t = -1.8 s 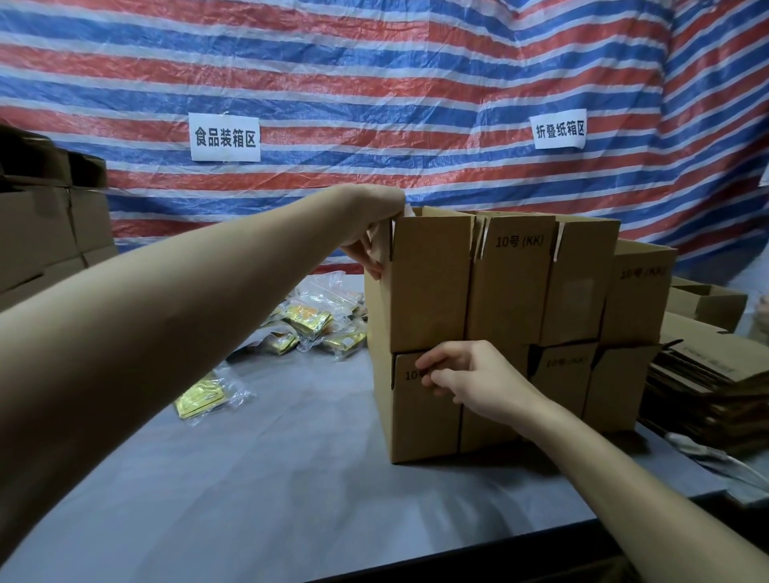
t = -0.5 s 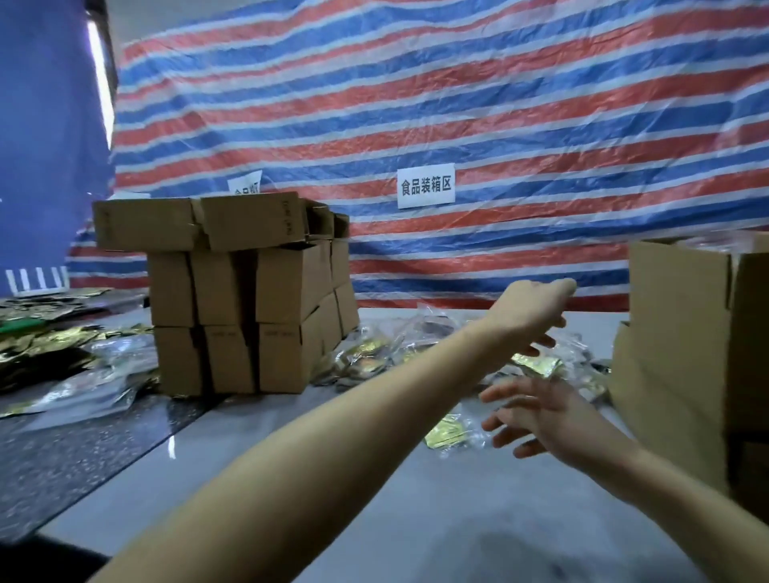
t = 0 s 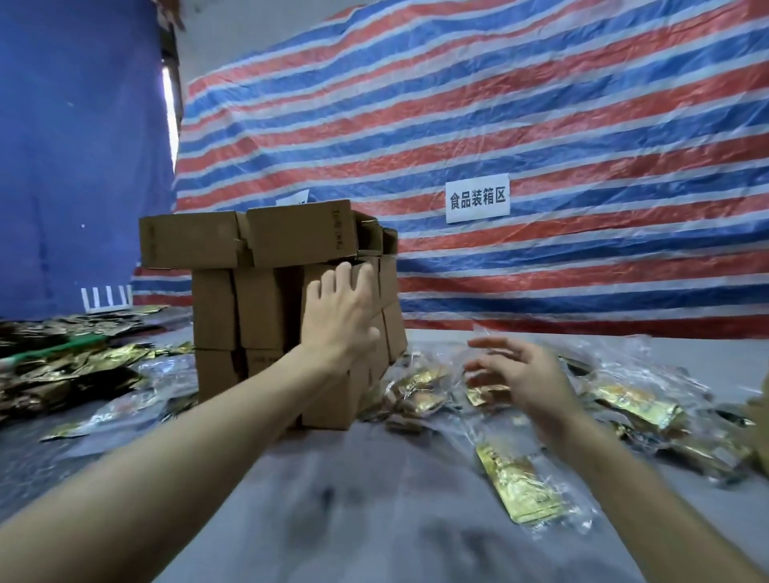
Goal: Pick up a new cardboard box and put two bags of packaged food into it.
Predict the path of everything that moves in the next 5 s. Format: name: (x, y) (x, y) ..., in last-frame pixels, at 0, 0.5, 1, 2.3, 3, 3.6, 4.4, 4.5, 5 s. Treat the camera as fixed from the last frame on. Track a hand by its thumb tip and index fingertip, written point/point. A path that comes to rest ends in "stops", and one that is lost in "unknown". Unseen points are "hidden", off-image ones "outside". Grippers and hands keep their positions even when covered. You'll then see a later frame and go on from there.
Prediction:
small brown cardboard box: (306, 233) (318, 232) (343, 199) (528, 499) (547, 509) (549, 511) (546, 515) (545, 515) (533, 515)
clear bag of gold food packets: (523, 484) (523, 484) (523, 484) (523, 484) (523, 484) (523, 484) (663, 492) (660, 496) (666, 435)
left hand: (378, 328)/(373, 271) (313, 266)/(308, 193) (343, 234)/(330, 165) (485, 520)/(465, 463) (484, 526)/(467, 469) (486, 528)/(465, 471) (485, 523)/(470, 468) stops
right hand: (479, 365)/(468, 354) (515, 352)/(503, 345) (534, 331)/(521, 324) (631, 523)/(599, 490) (671, 466)/(662, 464) (667, 497)/(677, 498) (667, 493)/(655, 487) (666, 470)/(655, 475) (645, 414)/(632, 395)

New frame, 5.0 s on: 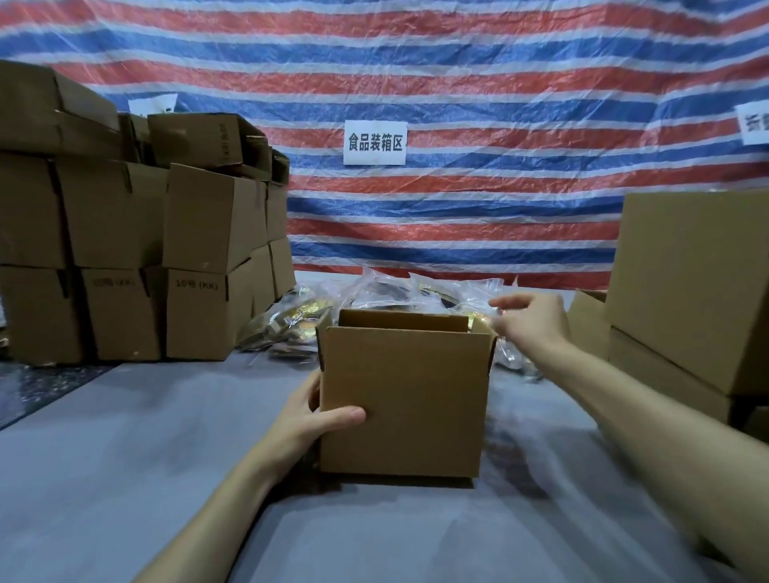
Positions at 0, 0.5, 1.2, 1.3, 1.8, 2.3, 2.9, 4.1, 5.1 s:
small brown cardboard box: (405, 396) (409, 399) (412, 400) (412, 401) (413, 399) (413, 400) (417, 406) (417, 404) (356, 377)
clear bag of gold food packets: (507, 344) (554, 256) (453, 219) (444, 219) (402, 282) (400, 297) (408, 328) hidden hidden
left hand: (364, 417)/(357, 374) (364, 421)/(360, 371) (366, 419)/(360, 372) (366, 419)/(360, 372) (368, 419)/(362, 374) (370, 418)/(363, 373) (369, 438)/(365, 372) (370, 437)/(364, 372) (325, 400)/(317, 357)
right hand: (495, 325)/(489, 310) (551, 162)/(517, 158) (466, 117)/(452, 97) (456, 122)/(442, 103) (426, 246)/(404, 244) (413, 293)/(420, 305) (425, 299)/(420, 309) (375, 318)/(386, 372) (479, 385)/(475, 395)

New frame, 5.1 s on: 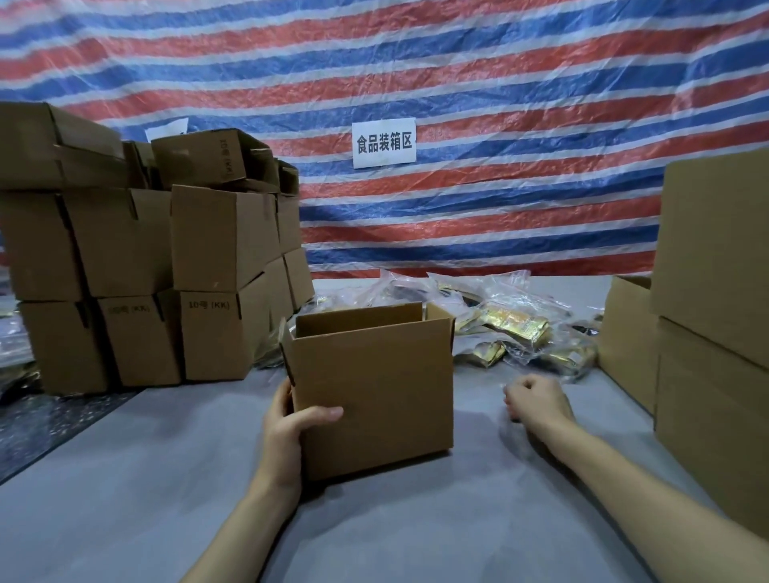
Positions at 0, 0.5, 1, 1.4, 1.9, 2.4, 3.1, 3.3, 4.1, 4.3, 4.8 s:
small brown cardboard box: (373, 393) (383, 397) (391, 398) (405, 404) (416, 411) (421, 417) (429, 417) (434, 418) stops
clear bag of gold and orange food packets: (390, 295) (390, 295) (415, 296) (448, 296) (470, 283) (492, 301) (491, 287) (498, 248) (499, 208) (471, 212) (432, 242)
left hand: (339, 422)/(331, 374) (346, 435)/(342, 381) (358, 440)/(354, 390) (373, 440)/(369, 393) (377, 444)/(372, 394) (380, 445)/(377, 398) (376, 452)/(376, 396) (379, 460)/(380, 400) (385, 451)/(378, 391) (382, 450)/(378, 391) (381, 452)/(381, 398)
right hand: (510, 390)/(507, 402) (474, 305)/(462, 308) (457, 284)/(438, 287) (466, 284)/(482, 263) (471, 252)/(468, 233) (490, 282)/(486, 273) (505, 247)/(486, 249) (524, 182)/(497, 180) (504, 84)/(513, 101) (488, 81)/(493, 89) (447, 97)/(453, 103)

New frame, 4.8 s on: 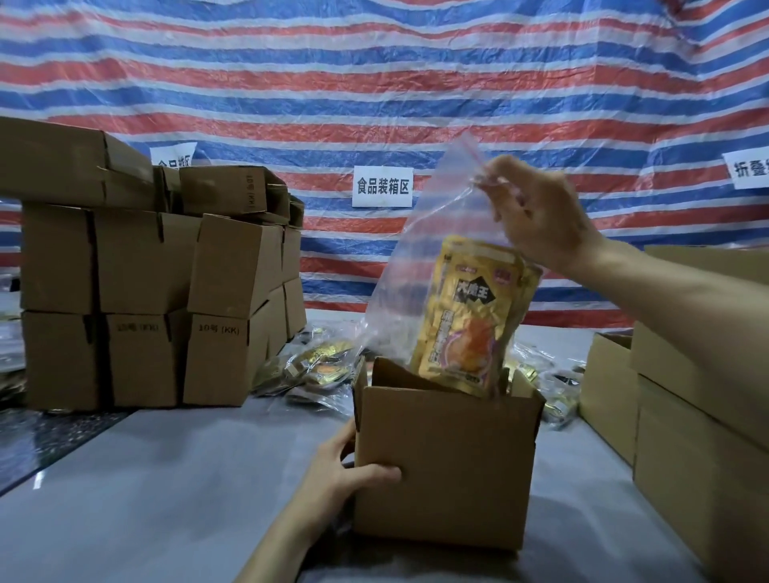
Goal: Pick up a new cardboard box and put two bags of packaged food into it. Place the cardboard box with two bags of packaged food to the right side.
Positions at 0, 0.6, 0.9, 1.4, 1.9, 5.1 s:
small brown cardboard box: (447, 457) (446, 461) (445, 456) (441, 456) (442, 454) (587, 336)
clear bag of gold and orange food packets: (457, 295) (462, 334) (457, 332) (423, 358) (426, 361) (602, 236)
left hand: (397, 487)/(391, 434) (397, 480)/(391, 431) (398, 472)/(391, 430) (396, 480)/(391, 435) (397, 469)/(390, 428) (545, 285)/(570, 277)
right hand: (482, 180)/(484, 183) (475, 260)/(472, 263) (475, 275)/(467, 273) (446, 354)/(443, 369) (463, 352)/(437, 341) outside/(751, 138)

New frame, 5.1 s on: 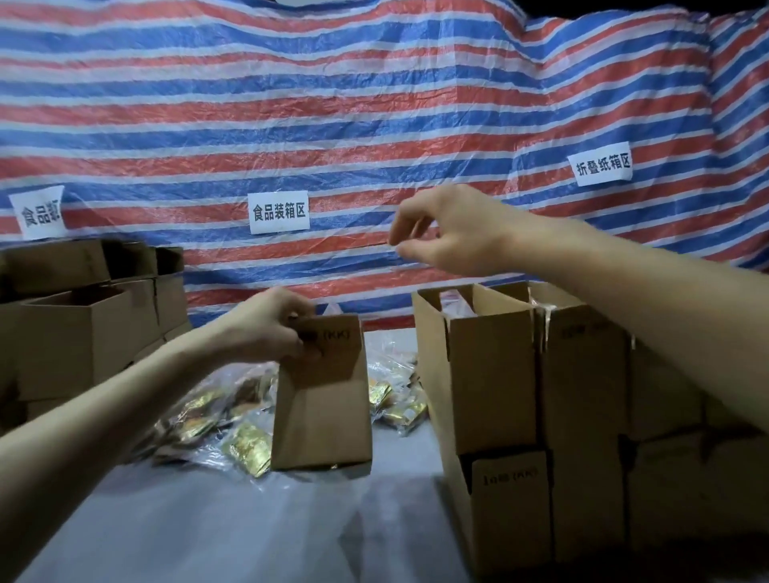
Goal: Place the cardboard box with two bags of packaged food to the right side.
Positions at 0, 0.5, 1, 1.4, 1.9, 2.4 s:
small brown cardboard box: (322, 392) (382, 335) (418, 302) (468, 287) (464, 280) (455, 290)
clear bag of gold and orange food packets: (333, 309) hidden hidden hidden hidden (435, 267)

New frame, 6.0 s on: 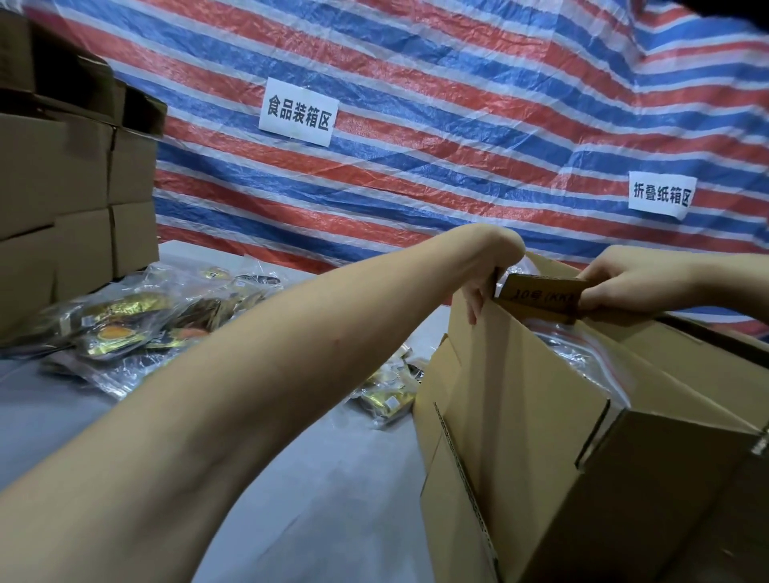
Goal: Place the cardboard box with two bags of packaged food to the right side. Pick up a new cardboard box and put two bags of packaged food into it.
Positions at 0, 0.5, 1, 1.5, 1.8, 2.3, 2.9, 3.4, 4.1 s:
small brown cardboard box: hidden hidden (531, 296) (503, 294) stops
small brown cardboard box: (30, 174) (30, 174) (30, 174) (30, 174) (30, 174) (30, 174) (30, 174) outside (92, 468)

